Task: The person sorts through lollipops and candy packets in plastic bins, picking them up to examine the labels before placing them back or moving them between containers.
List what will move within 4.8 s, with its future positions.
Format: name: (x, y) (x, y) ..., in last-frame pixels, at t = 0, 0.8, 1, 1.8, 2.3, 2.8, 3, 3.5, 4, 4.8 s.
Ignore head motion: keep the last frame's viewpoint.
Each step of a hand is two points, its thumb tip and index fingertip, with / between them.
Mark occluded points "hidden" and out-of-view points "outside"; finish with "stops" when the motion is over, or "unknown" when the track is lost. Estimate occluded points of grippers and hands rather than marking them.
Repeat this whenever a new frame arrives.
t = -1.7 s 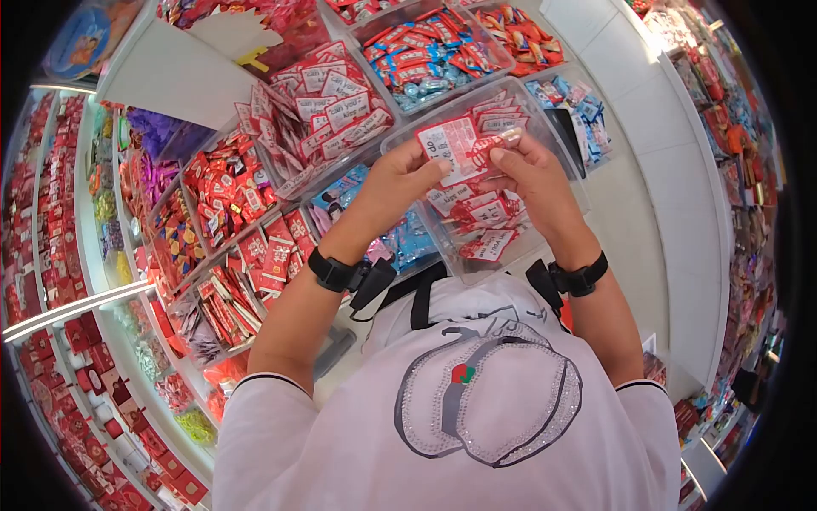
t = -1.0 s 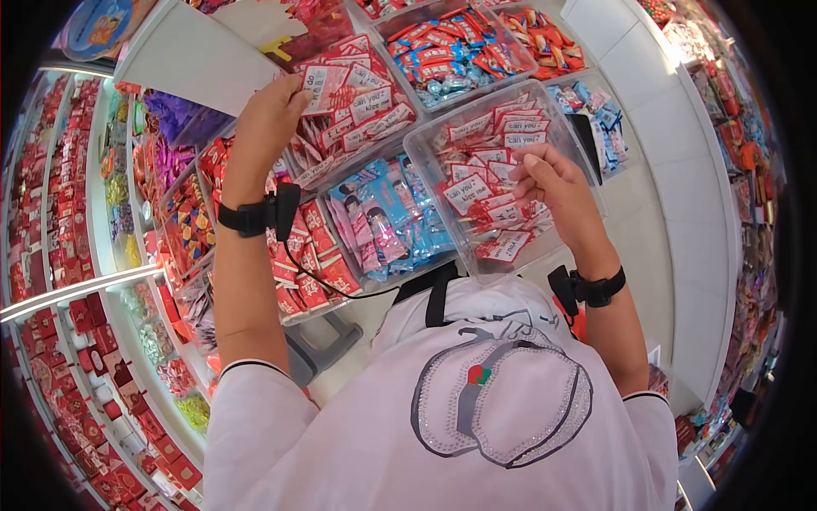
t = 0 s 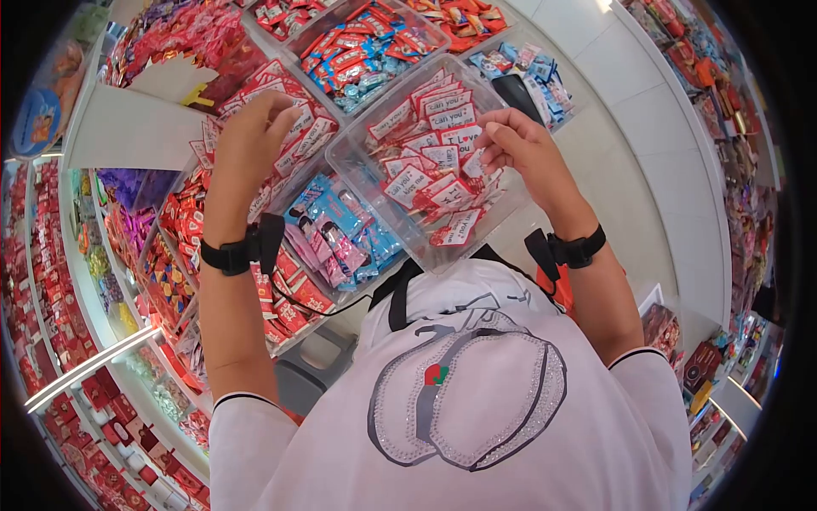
red 'can you kiss me' lollipop: hidden hidden hidden (432, 104) (209, 123) (227, 132) (217, 133) (209, 136) hidden hidden
left hand: (296, 115)/(290, 106) (443, 105)/(438, 82) (442, 104)/(441, 81) (403, 105)/(392, 100) (184, 134)/(178, 139) (206, 129)/(201, 127) (195, 132)/(189, 132) (226, 145)/(209, 124) (241, 121)/(231, 104) (404, 182)/(417, 154)
right hand: (492, 125)/(479, 125) (513, 122)/(499, 120) (510, 120)/(496, 118) (482, 121)/(472, 109) (473, 126)/(464, 116) (472, 134)/(465, 124) (475, 133)/(468, 126) (472, 134)/(464, 130) (480, 126)/(471, 123) (483, 142)/(478, 133)

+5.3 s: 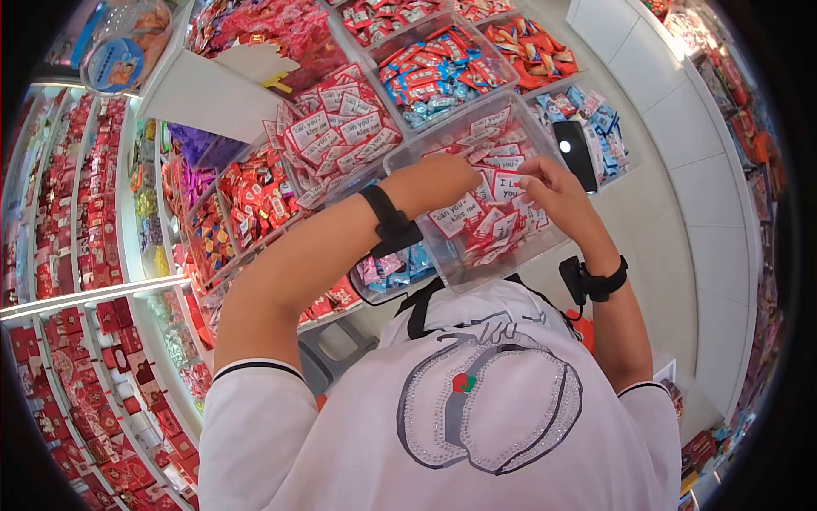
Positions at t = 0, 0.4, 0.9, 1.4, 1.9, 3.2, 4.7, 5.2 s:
red 'can you kiss me' lollipop: (457, 215) (390, 142) (307, 74) (326, 81) (329, 80) hidden hidden hidden
red 'can you kiss me' lollipop: hidden hidden hidden hidden hidden hidden (477, 186) (266, 173)
red 'can you kiss me' lollipop: hidden hidden hidden hidden hidden hidden (499, 157) (481, 136)
left hand: (463, 193)/(468, 186) (363, 121)/(362, 115) (290, 61)/(284, 59) (316, 85)/(313, 79) (321, 86)/(313, 83) (412, 201)/(397, 176) (461, 182)/(460, 160) (250, 166)/(249, 165)
right hand: (524, 181)/(521, 175) (520, 180)/(518, 176) (526, 188)/(524, 182) (528, 184)/(526, 179) (561, 158)/(555, 155) (559, 165)/(590, 155) (517, 163)/(502, 153) (503, 141)/(494, 144)

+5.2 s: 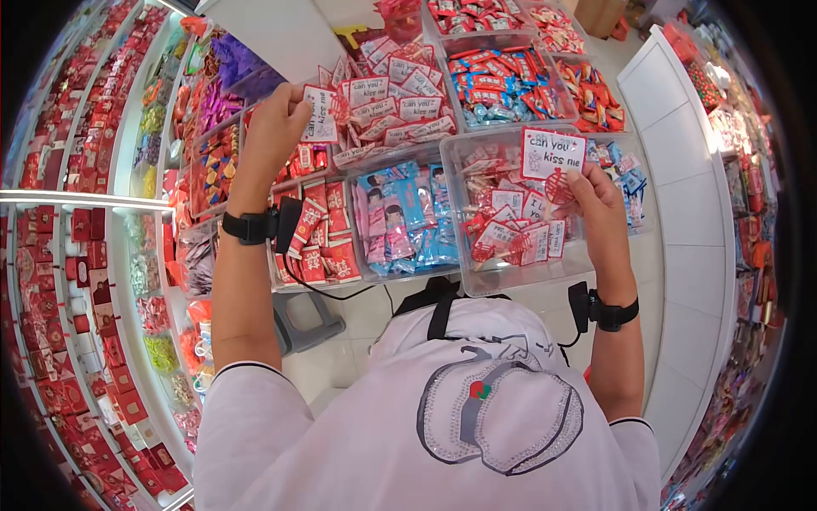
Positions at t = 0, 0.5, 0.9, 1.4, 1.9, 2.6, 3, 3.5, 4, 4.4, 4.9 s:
red 'can you kiss me' lollipop: (320, 115) (325, 88) (324, 80) hidden hidden hidden hidden hidden hidden hidden hidden
red 'can you kiss me' lollipop: (553, 158) (527, 165) (511, 165) (495, 164) (393, 80) (318, 54) (324, 62) hidden hidden hidden hidden
left hand: (306, 101)/(305, 101) (328, 99)/(317, 98) (340, 97)/(329, 94) (377, 90)/(369, 80) (377, 87)/(371, 86) (317, 60)/(307, 62) (324, 69)/(317, 71) (379, 53)/(371, 55) (531, 185)/(527, 169) (529, 177)/(530, 169) (532, 154)/(535, 147)
right hand: (572, 170)/(560, 170) (546, 175)/(536, 176) (530, 173)/(521, 172) (518, 171)/(510, 169) (505, 158)/(501, 148) (527, 179)/(521, 173) (532, 187)/(525, 181) (589, 180)/(577, 173) (599, 198)/(589, 189) (594, 198)/(586, 190) (577, 184)/(577, 167)

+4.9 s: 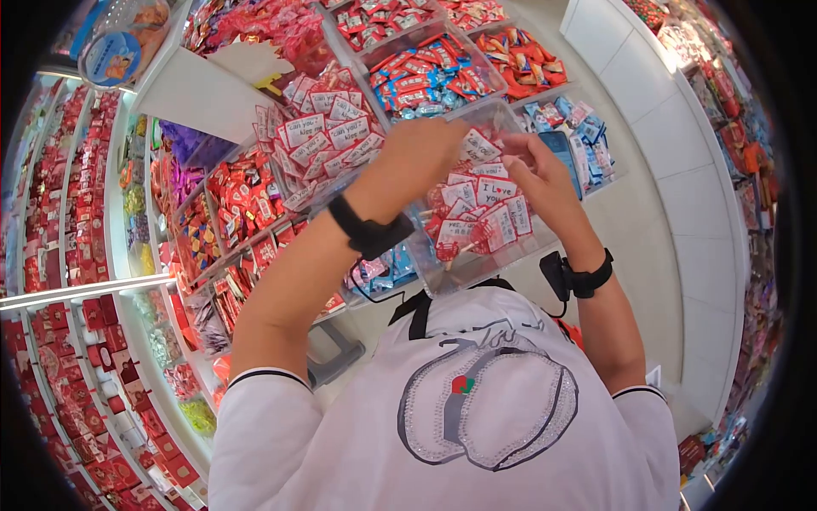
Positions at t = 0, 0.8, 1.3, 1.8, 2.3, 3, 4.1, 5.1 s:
red 'can you kiss me' lollipop: (477, 148) (388, 150) (265, 81) (278, 87) (282, 93) hidden hidden hidden
red 'can you kiss me' lollipop: hidden (469, 130) (473, 142) (470, 152) (461, 153) (444, 146) (281, 149) (302, 133)
left hand: (451, 145)/(453, 137) (366, 129)/(363, 143) (248, 85)/(247, 85) (260, 92)/(261, 84) (263, 93)/(268, 86) (293, 80)/(295, 71) (274, 153)/(272, 151) (298, 137)/(290, 135)
right hand: (505, 159)/(504, 140) (485, 134)/(475, 129) (488, 148)/(485, 137) (482, 159)/(484, 149) (474, 161)/(473, 150) (463, 149)/(458, 140) (434, 167)/(431, 160) (462, 178)/(456, 173)

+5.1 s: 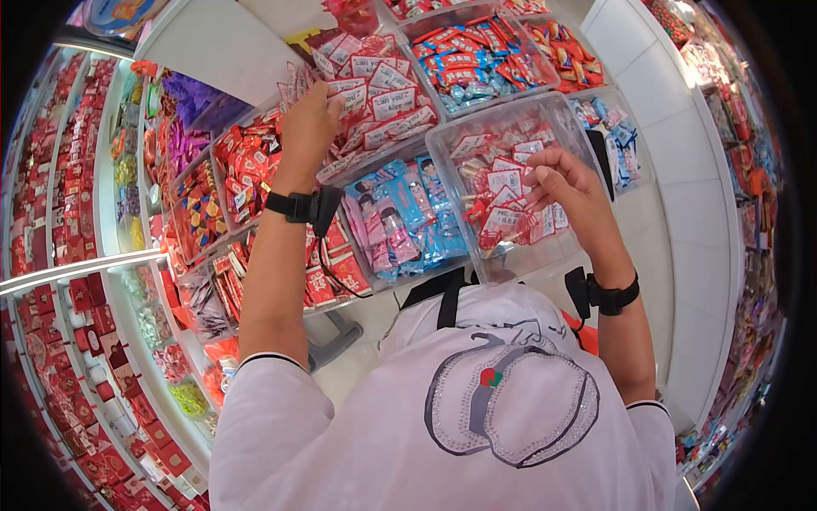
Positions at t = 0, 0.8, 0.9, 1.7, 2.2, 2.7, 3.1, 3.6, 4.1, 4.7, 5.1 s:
red 'yes, I do' lollipop: hidden hidden hidden (554, 209) (559, 126) (542, 132) (532, 146) (506, 110) (383, 47) (392, 45) hidden
red 'can you kiss me' lollipop: hidden hidden hidden hidden hidden hidden hidden (515, 181) (522, 165) (515, 153) (508, 155)
red 'yes, I do' lollipop: hidden hidden hidden hidden (542, 198) (533, 209) (532, 224) (540, 250) (535, 235) (523, 228) (514, 231)
left hand: (343, 100)/(330, 97) (527, 217)/(520, 196) (530, 225)/(522, 200) (537, 218)/(530, 201) (553, 148)/(552, 139) (515, 121)/(507, 98) (496, 143)/(513, 114) (467, 108)/(479, 92) (398, 72)/(394, 63) (418, 78)/(406, 70) (494, 145)/(485, 149)
right hand: (543, 170)/(531, 163) (604, 182)/(590, 173) (608, 184)/(595, 176) (616, 182)/(602, 173) (570, 171)/(558, 139) (553, 172)/(541, 143) (553, 165)/(530, 156) (543, 182)/(516, 180) (548, 174)/(524, 167) (535, 175)/(518, 166) (523, 178)/(508, 164)

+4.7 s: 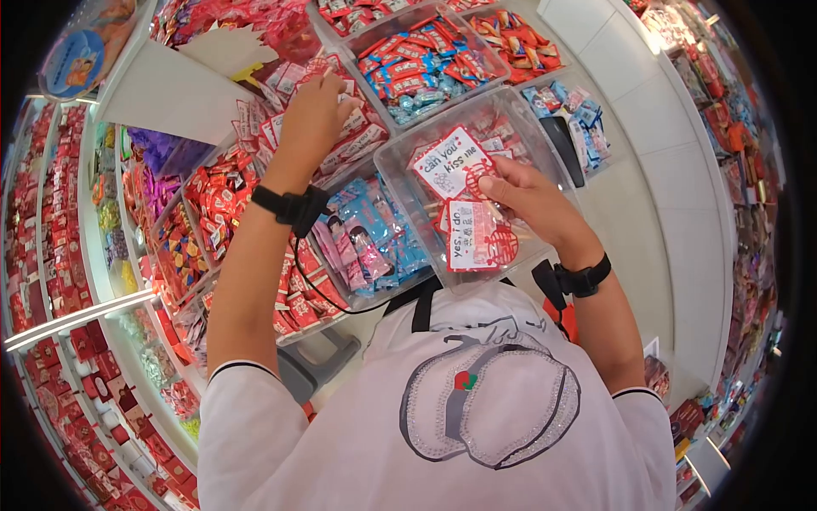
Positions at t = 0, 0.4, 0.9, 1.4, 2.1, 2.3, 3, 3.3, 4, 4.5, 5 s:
red 'can you kiss me' lollipop: (453, 165) (446, 168) (338, 117) (352, 119) (340, 125) hidden hidden hidden hidden hidden hidden
red 'yes, I do' lollipop: (477, 236) (468, 241) (479, 229) (471, 221) (465, 189) (455, 177) (330, 95) (289, 74) hidden hidden hidden
red 'yes, I do' lollipop: hidden hidden (473, 181) (471, 173) (484, 148) (478, 143) (470, 148) (469, 152) (442, 160) (338, 163) (295, 169)
left hand: (357, 99)/(345, 93) (435, 157)/(429, 162) (324, 112)/(314, 111) (366, 130)/(359, 123) (391, 148)/(373, 144) (447, 185)/(431, 182) (269, 72)/(271, 68) (277, 81)/(279, 77) (302, 113)/(304, 98) (324, 181)/(321, 166) (287, 176)/(281, 167)
right hand: (482, 181)/(467, 172) (468, 187)/(455, 173) (481, 185)/(473, 177) (485, 175)/(476, 172) (494, 153)/(487, 147) (482, 148)/(481, 140) (490, 147)/(486, 140) (492, 148)/(488, 143) (471, 148)/(463, 144) (427, 179)/(418, 158) (500, 170)/(488, 155)

